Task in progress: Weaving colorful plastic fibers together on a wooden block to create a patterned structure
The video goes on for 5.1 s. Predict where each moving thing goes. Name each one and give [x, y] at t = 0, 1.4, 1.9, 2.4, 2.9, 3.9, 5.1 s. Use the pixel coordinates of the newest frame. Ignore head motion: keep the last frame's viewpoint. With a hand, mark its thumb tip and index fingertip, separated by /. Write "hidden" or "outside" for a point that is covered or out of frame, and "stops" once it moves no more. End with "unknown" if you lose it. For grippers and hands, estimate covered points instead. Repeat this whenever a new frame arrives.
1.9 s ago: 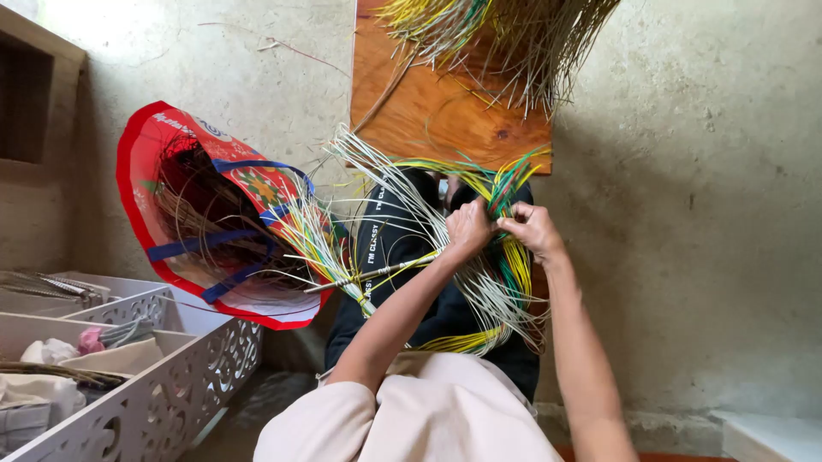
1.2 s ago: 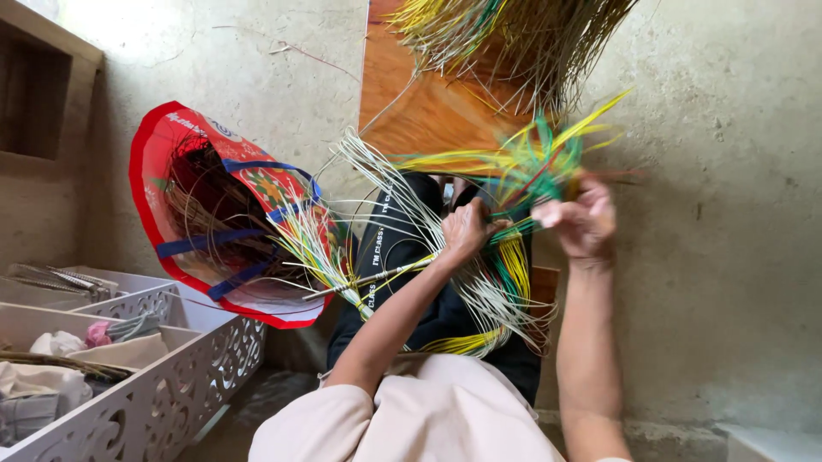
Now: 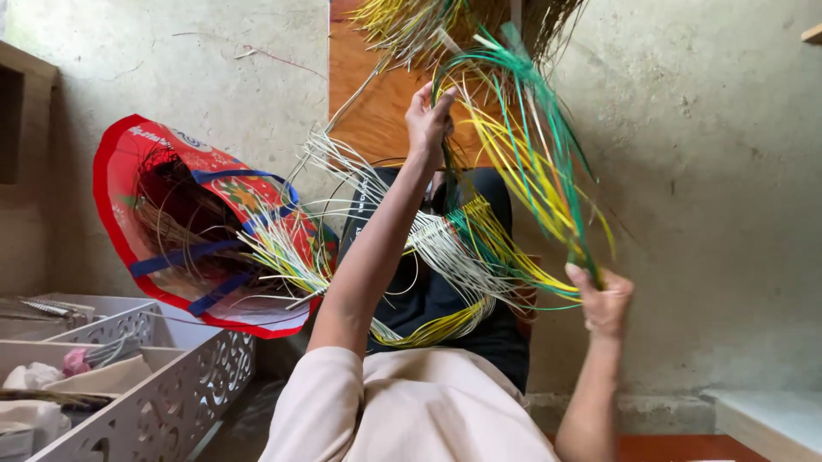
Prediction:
woven bundle of white, green and yellow plastic fibers on a stick: [450, 241] [469, 265] [453, 252] [449, 242] [457, 239] [463, 249] [471, 265]
left hand: [451, 91]/[437, 85] [486, 274]/[487, 240] [423, 263]/[416, 265] [414, 258]/[409, 264] [416, 261]/[410, 264] [443, 227]/[433, 216] [494, 226]/[507, 213]
right hand: [574, 270]/[578, 284] [494, 220]/[511, 192] [408, 209]/[407, 159] [426, 129]/[454, 69] [503, 203]/[502, 205] [507, 196]/[493, 200] [507, 213]/[505, 207]

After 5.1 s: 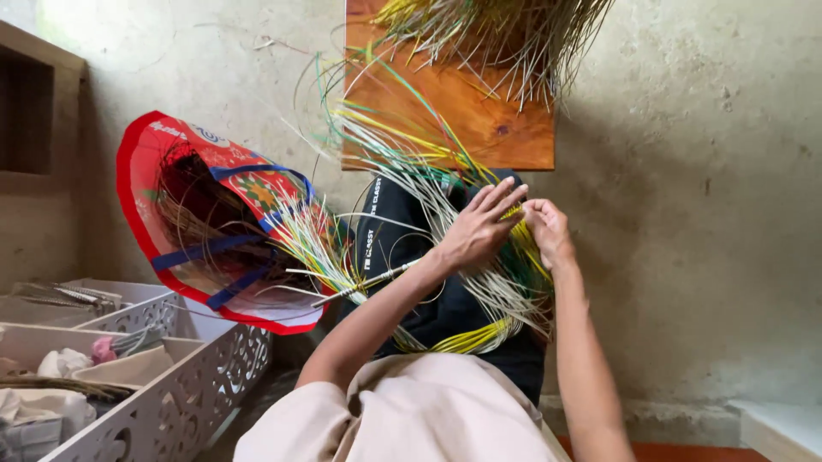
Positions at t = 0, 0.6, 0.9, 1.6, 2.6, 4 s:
left hand: [513, 224]/[526, 211] [506, 218]/[517, 209] [506, 220]/[519, 212] [506, 219]/[517, 212] [503, 221]/[516, 211] [535, 215]/[520, 212]
right hand: [527, 209]/[524, 203] [532, 244]/[537, 246] [520, 251]/[518, 258] [562, 205]/[553, 204] [530, 210]/[529, 212] [543, 215]/[539, 209]

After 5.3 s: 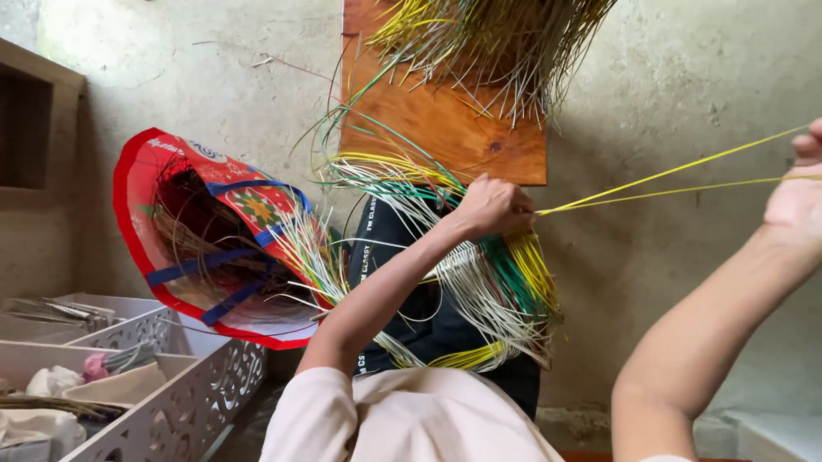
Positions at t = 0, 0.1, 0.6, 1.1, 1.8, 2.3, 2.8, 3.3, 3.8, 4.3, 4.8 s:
woven bundle of white, green and yellow plastic fibers on a stick: [478, 263] [476, 259] [452, 260] [456, 268] [452, 265] [445, 265] [451, 260] [453, 267] [447, 266] [441, 275] [452, 265]
left hand: [527, 218]/[525, 214] [522, 215]/[519, 212] [479, 193]/[478, 189] [476, 211]/[478, 207] [481, 215]/[469, 212] [485, 211]/[481, 206] [489, 199]/[486, 197] [479, 213]/[473, 211] [482, 215]/[474, 210] [483, 217]/[483, 213] [492, 207]/[490, 202]
right hand: outside outside [503, 206]/[494, 201] [493, 217]/[486, 199] [488, 221]/[482, 205] [529, 160]/[520, 176] [616, 154]/[605, 150] [495, 215]/[484, 206] [491, 220]/[485, 208] [709, 114]/[690, 104] [568, 198]/[562, 181]

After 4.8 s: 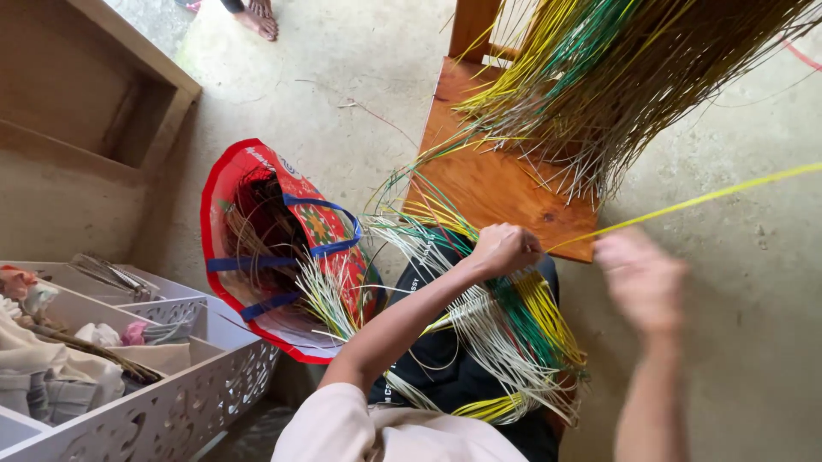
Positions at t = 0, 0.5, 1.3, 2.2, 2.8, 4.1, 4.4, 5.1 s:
woven bundle of white, green and yellow plastic fibers on a stick: [485, 305] [485, 312] [506, 296] [503, 298] [500, 299] [482, 250] [484, 248] [497, 275]
left hand: [536, 259]/[534, 254] [530, 267]/[524, 263] [426, 332]/[428, 317] [474, 313]/[469, 314] [404, 320]/[405, 329] [408, 305]/[411, 304] [409, 307]/[414, 305] [438, 329]/[440, 338]
right hand: [615, 263]/[612, 247] [537, 272]/[530, 260] [568, 271]/[562, 263] [568, 282]/[563, 273] [573, 280]/[568, 273] [479, 307]/[469, 303] [448, 315]/[435, 305] [451, 331]/[439, 319]

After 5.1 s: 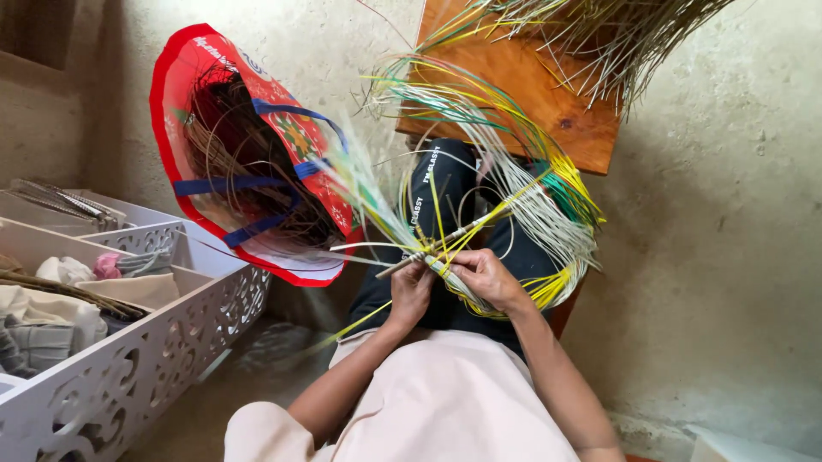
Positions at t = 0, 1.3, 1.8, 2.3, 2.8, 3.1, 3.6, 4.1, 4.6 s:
woven bundle of white, green and yellow plastic fibers on a stick: [501, 208] [504, 213] [501, 210] [505, 230] [494, 221] [491, 214] [491, 220] [489, 221] [496, 216]
left hand: [438, 267]/[440, 276] [444, 276]/[433, 280] [436, 260]/[434, 252] [423, 261]/[414, 241] [432, 241]/[432, 230] [421, 232]/[430, 231] [424, 234]/[425, 230] [431, 240]/[436, 237] [442, 239]/[433, 217]
right hand: [450, 268]/[438, 257] [449, 264]/[457, 268] [446, 249]/[449, 252] [449, 239]/[454, 250] [422, 247]/[417, 247] [424, 280]/[402, 279] [447, 243]/[447, 235] [446, 242]/[446, 253] [412, 269]/[415, 274]

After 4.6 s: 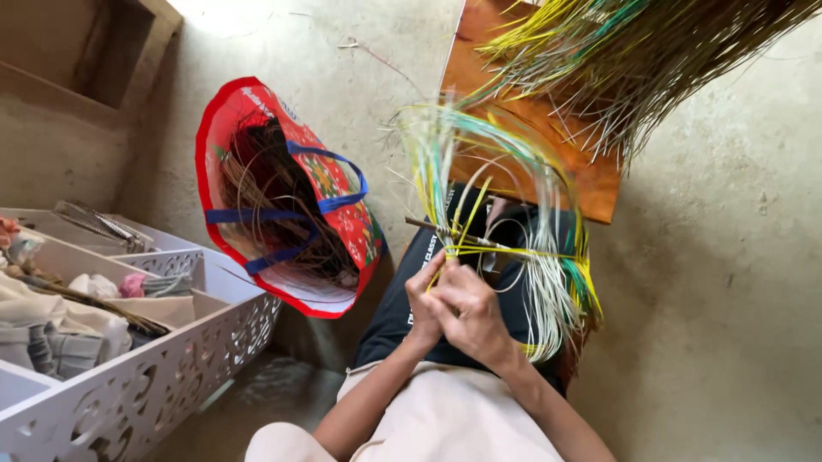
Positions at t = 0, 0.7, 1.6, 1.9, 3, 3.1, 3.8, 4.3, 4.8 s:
woven bundle of white, green and yellow plastic fibers on a stick: [507, 250] [506, 255] [505, 251] [508, 253] [508, 252] [507, 252] [505, 251] [511, 251] [529, 254]
left hand: [455, 270]/[448, 249] [450, 268]/[455, 273] [444, 278]/[448, 268] [454, 282]/[457, 268] [457, 280]/[454, 271] [459, 279]/[455, 271] [458, 279]/[454, 269] [461, 279]/[456, 268] [460, 281]/[459, 277]
right hand: [427, 294]/[429, 300] [461, 277]/[461, 277] [505, 285]/[502, 296] [552, 276]/[528, 288] [471, 283]/[475, 287] [467, 282]/[471, 285] [483, 284]/[487, 288] [465, 278]/[469, 274] [447, 270]/[455, 270]

